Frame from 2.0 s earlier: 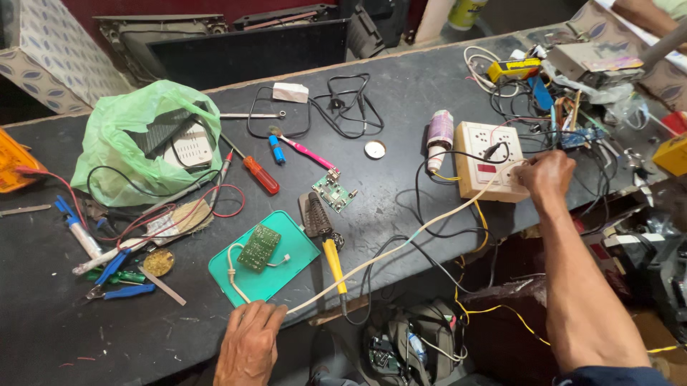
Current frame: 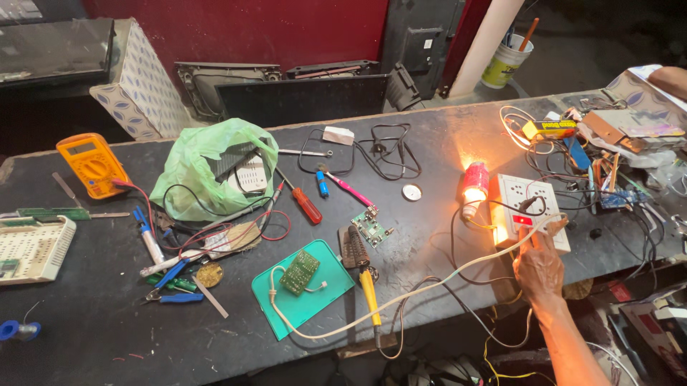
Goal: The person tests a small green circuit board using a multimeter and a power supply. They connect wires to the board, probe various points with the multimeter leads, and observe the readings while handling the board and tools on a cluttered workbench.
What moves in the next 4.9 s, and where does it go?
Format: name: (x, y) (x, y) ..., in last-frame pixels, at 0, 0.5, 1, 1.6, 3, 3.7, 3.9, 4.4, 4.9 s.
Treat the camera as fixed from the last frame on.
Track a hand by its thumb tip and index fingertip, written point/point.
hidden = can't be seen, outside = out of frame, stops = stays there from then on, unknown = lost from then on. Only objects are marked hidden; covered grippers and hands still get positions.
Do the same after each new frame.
white power cord with plug: (419, 289) (419, 289) (419, 289) (419, 289) (419, 289) (415, 295) (414, 294) (424, 289) (432, 284)
right hand: (522, 252)/(524, 226) (522, 250)/(521, 230) (515, 249)/(518, 223) (506, 253)/(514, 229) (494, 255)/(513, 232) (561, 227)/(572, 230) (564, 228)/(571, 242) (555, 230)/(564, 240) (545, 232)/(552, 239)

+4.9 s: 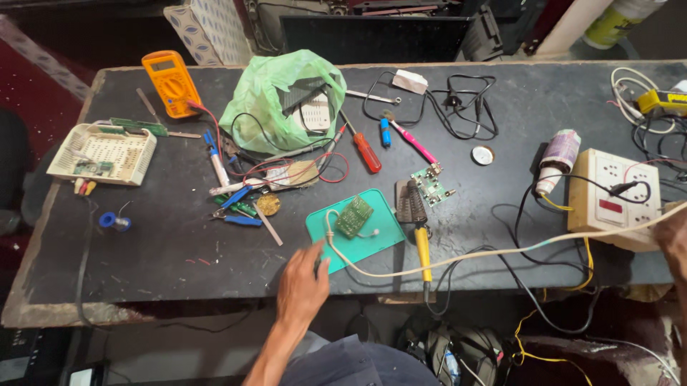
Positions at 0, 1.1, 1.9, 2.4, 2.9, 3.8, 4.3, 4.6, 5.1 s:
small green and brown circuit board: (353, 217) (329, 210) (308, 207) (304, 206) (291, 207) (265, 195) (235, 168) (219, 143) (235, 182)
white power cord with plug: (488, 253) (293, 300) (332, 368) (346, 339) (338, 334) (329, 331) (246, 303) (339, 268) (288, 303)
teal plastic tray: (355, 231) (355, 231) (355, 231) (332, 230) (326, 221) (295, 187) stops
left hand: (324, 261)/(321, 242) (298, 239)/(308, 226) (271, 222)/(285, 211) (270, 217)/(278, 208) (269, 208)/(274, 199) (233, 199)/(241, 183) (202, 180)/(204, 163) (181, 165)/(184, 144) (187, 195)/(195, 168)
right hand: (641, 222)/(647, 232) (534, 283)/(535, 282) (366, 261)/(387, 252) (351, 251)/(370, 240) (339, 253)/(359, 240) (315, 311)/(308, 310) (263, 263)/(254, 274) (248, 244)/(242, 245) (253, 167)/(273, 174)

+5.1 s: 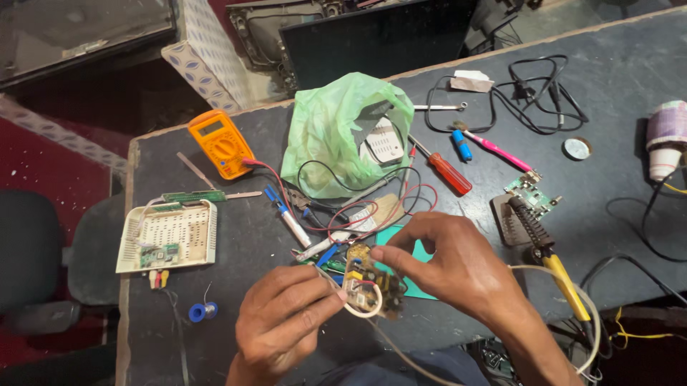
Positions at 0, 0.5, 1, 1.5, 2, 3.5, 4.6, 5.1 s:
small green and brown circuit board: (374, 283) (366, 282) (389, 263) (389, 269) (390, 266) (396, 258) stops
white power cord with plug: (435, 376) (433, 376) (428, 375) (440, 378) (447, 379) stops
left hand: (328, 313)/(338, 289) (319, 313)/(324, 298) (287, 318)/(294, 303) (285, 323)/(294, 313) (284, 314)/(290, 309) (284, 317)/(299, 311) (277, 316)/(296, 306) (285, 319)/(299, 307)
right hand: (379, 255)/(392, 249) (389, 248)/(394, 249) (476, 220)/(465, 223) (465, 228)/(455, 233) (469, 228)/(460, 231) (482, 223)/(474, 223) stops

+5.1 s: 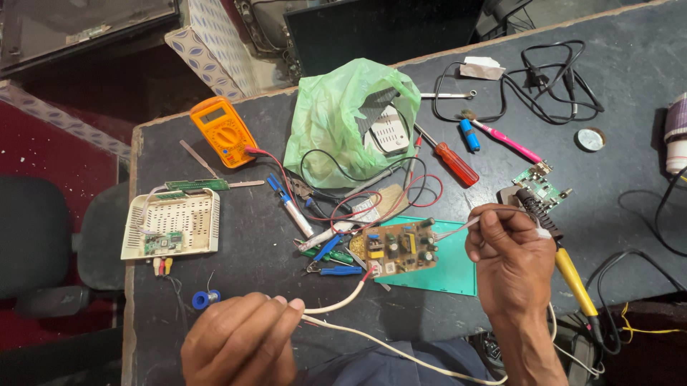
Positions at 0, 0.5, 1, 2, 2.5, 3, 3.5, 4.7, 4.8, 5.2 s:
small green and brown circuit board: (399, 249) (405, 253) (406, 246) (407, 246) (406, 249) (413, 256) (409, 254) (407, 254) (407, 252) (403, 230)
white power cord with plug: (449, 375) (447, 373) (448, 373) (449, 372) (450, 374) (433, 365) (443, 366) (453, 369) stops
left hand: (281, 313)/(296, 301) (299, 319)/(314, 314) (285, 303)/(302, 293) (282, 304)/(299, 290) (288, 286)/(294, 276) (314, 259)/(323, 245) (340, 262)/(341, 260) (384, 262)/(379, 264) (383, 260)/(378, 262) (383, 237)/(381, 241)
right hand: (489, 215)/(479, 214) (484, 216)/(476, 216) (496, 216)/(487, 214) (505, 217)/(494, 212) (510, 223)/(501, 215) (499, 224)/(501, 220) (453, 212)/(460, 218) (439, 247)/(439, 245) (437, 246)/(439, 245) (449, 239)/(449, 240)

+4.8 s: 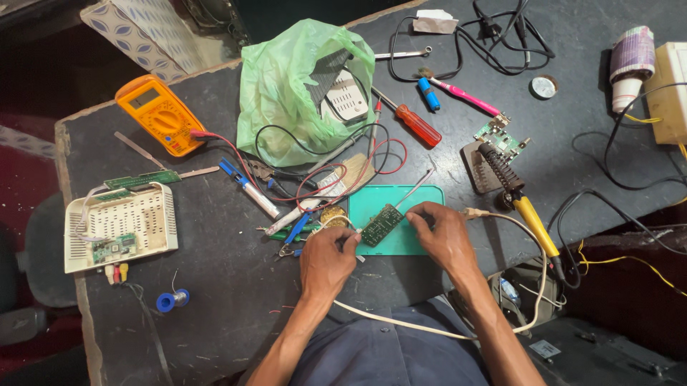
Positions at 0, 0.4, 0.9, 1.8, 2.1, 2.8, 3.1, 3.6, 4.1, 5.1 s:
small green and brown circuit board: (382, 225) (377, 203) (380, 193) (369, 214) stops
white power cord with plug: (435, 330) (436, 329) (442, 326) (391, 326) (445, 329) stops
teal plastic tray: (397, 220) (401, 217) (415, 210) (400, 225) stops
multimeter probe with red lead: (375, 127) (375, 127) (375, 127) (375, 127) (375, 127) (375, 127) (375, 127) (369, 142) (375, 149) (512, 82)
gray multimeter probe with black lead: (332, 155) (332, 155) (332, 155) (332, 155) (332, 155) (332, 155) (332, 155) (322, 173) (338, 160) (287, 180)
yellow-handled soldering iron: (521, 200) (521, 200) (521, 200) (538, 183) (531, 179) (514, 176) stops
left hand: (358, 236)/(354, 239) (356, 213)/(354, 217) (357, 199)/(355, 204) (318, 235)/(314, 232) (270, 220)/(264, 207) (190, 165)/(180, 159) (150, 138)/(139, 122) (282, 210)/(286, 200) (317, 176)/(315, 172) (265, 209)/(272, 196)
right hand: (410, 215)/(411, 214) (420, 206)/(421, 208) (438, 219)/(437, 218) (546, 206)/(554, 203) (491, 209)/(502, 192) (345, 192)/(341, 170) (369, 178)/(364, 160) (389, 144)/(371, 143) (384, 137)/(370, 128) (518, 57)/(528, 53)

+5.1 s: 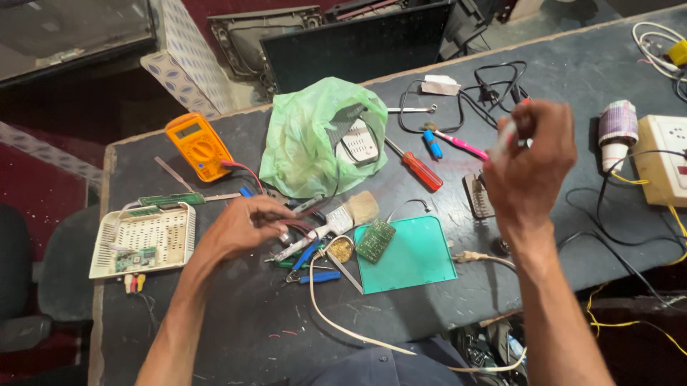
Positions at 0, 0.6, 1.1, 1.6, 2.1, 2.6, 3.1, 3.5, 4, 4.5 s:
small green and brown circuit board: (375, 240) (375, 240) (375, 240) (375, 240) (373, 240) (391, 233) (396, 231) (401, 229) (395, 229) (390, 232)
multimeter probe with red lead: (505, 139) (469, 269) (396, 311) (410, 228) (400, 226) (429, 239) (428, 235) (428, 231) (426, 235) (445, 245)
gray multimeter probe with black lead: (304, 206) (278, 230) (354, 300) (327, 263) (329, 248) (372, 259) (373, 259) (278, 233) (240, 261) (330, 267)
left hand: (284, 229)/(292, 218) (287, 225)/(288, 205) (353, 308)/(369, 283) (336, 261)/(341, 259) (330, 240)/(330, 234) (379, 266)/(375, 250) (375, 265)/(369, 258) (290, 225)/(286, 230) (269, 240)/(259, 223) (359, 259)/(358, 241)
right hand: (509, 121)/(517, 119) (443, 249)/(450, 225) (376, 306)/(375, 285) (399, 247)/(391, 217) (396, 237)/(384, 222) (410, 250)/(413, 218) (412, 247)/(417, 215) (414, 240)/(419, 212) (413, 243)/(413, 211) (423, 247)/(430, 216)

